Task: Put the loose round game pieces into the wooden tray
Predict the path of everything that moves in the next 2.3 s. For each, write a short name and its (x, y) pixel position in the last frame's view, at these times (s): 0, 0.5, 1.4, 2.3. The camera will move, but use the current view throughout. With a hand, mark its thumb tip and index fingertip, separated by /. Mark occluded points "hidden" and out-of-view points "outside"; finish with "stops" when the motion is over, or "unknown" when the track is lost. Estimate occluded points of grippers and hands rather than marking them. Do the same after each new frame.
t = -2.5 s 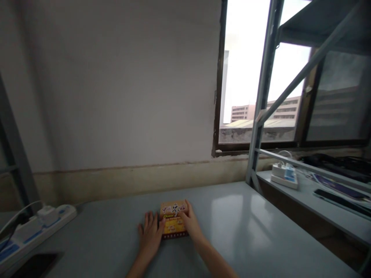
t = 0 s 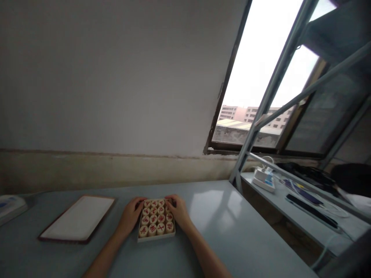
right hand: (168, 201)/(166, 198) (170, 200)/(168, 198) (189, 193)/(189, 191) (170, 210)/(170, 204)

